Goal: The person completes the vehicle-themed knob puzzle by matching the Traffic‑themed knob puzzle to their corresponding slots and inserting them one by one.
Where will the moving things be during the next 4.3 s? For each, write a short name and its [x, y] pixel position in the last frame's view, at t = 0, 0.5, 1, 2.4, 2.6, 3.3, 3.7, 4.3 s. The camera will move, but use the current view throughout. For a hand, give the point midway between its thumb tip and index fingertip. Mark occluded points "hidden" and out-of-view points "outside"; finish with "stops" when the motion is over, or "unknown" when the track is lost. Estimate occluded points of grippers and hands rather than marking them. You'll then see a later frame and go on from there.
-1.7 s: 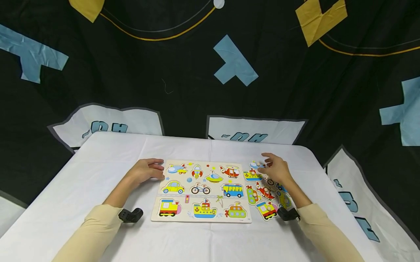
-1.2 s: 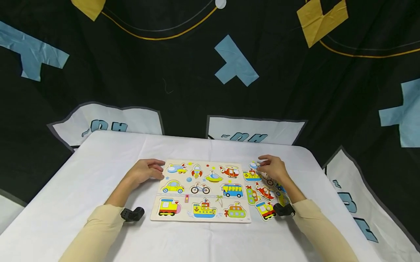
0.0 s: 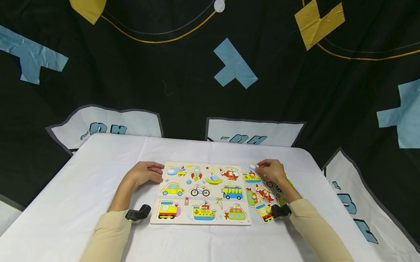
blue and white airplane puzzle piece: [255, 168] [255, 168] [255, 168] [233, 163] [223, 165] [198, 168] [186, 168] [174, 170]
right hand: [252, 166] [253, 165] [252, 165] [230, 160] [220, 162] [196, 165] [184, 165] [172, 167]

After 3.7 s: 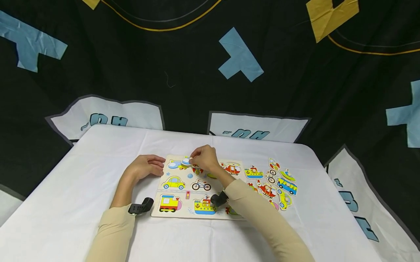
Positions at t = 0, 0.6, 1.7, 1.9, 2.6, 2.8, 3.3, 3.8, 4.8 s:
blue and white airplane puzzle piece: [188, 162] [175, 164] stops
right hand: [186, 159] [173, 161] [172, 161] [173, 158] [198, 148] [213, 145] [246, 145] [263, 152] [268, 161]

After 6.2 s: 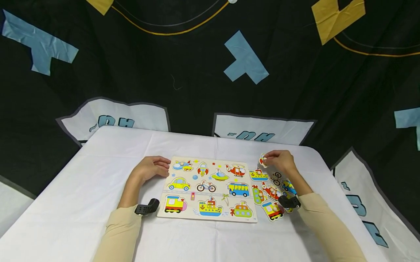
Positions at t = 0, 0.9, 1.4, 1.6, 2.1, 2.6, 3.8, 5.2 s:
red-finned rocket puzzle piece: [263, 161] [226, 161] [210, 167] [206, 169] stops
right hand: [259, 158] [221, 158] [205, 163] [201, 165] [198, 168] [197, 168] [207, 163] [260, 158]

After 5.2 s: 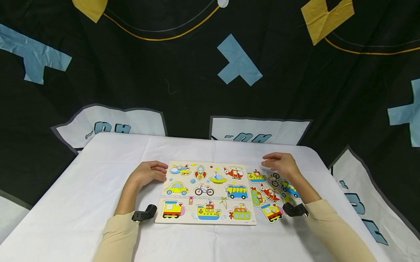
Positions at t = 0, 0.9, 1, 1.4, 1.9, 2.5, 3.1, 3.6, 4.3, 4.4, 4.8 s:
yellow flying saucer puzzle piece: [291, 179] [291, 179] [291, 179] [291, 179] [292, 179] [292, 180] [291, 179] [289, 176] [279, 173] [277, 173] [269, 173]
right hand: [258, 159] [284, 168] [285, 169] [285, 174] [285, 176] [284, 176] [285, 176] [284, 173] [274, 169] [272, 169] [263, 169]

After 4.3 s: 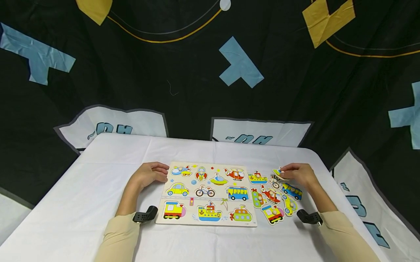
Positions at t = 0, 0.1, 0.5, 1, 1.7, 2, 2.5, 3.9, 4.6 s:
yellow flying saucer puzzle piece: [280, 175] [278, 175] [270, 174] [256, 175] [235, 178] [228, 180] [219, 181] stops
right hand: [275, 170] [273, 170] [264, 170] [251, 172] [232, 175] [224, 177] [215, 178] [213, 179] [221, 171]

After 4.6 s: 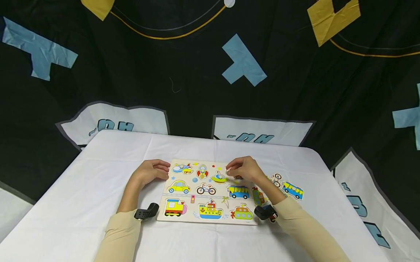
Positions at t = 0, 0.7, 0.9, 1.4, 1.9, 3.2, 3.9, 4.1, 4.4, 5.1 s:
red helicopter puzzle piece: [272, 194] [272, 194] [272, 194] [272, 194] [272, 194] [272, 194] [272, 193] [272, 192] [271, 189] [263, 178]
right hand: [222, 170] [240, 168] [246, 169] [261, 175] [265, 184] [264, 190] [265, 190] [265, 190] [265, 187] [256, 177]

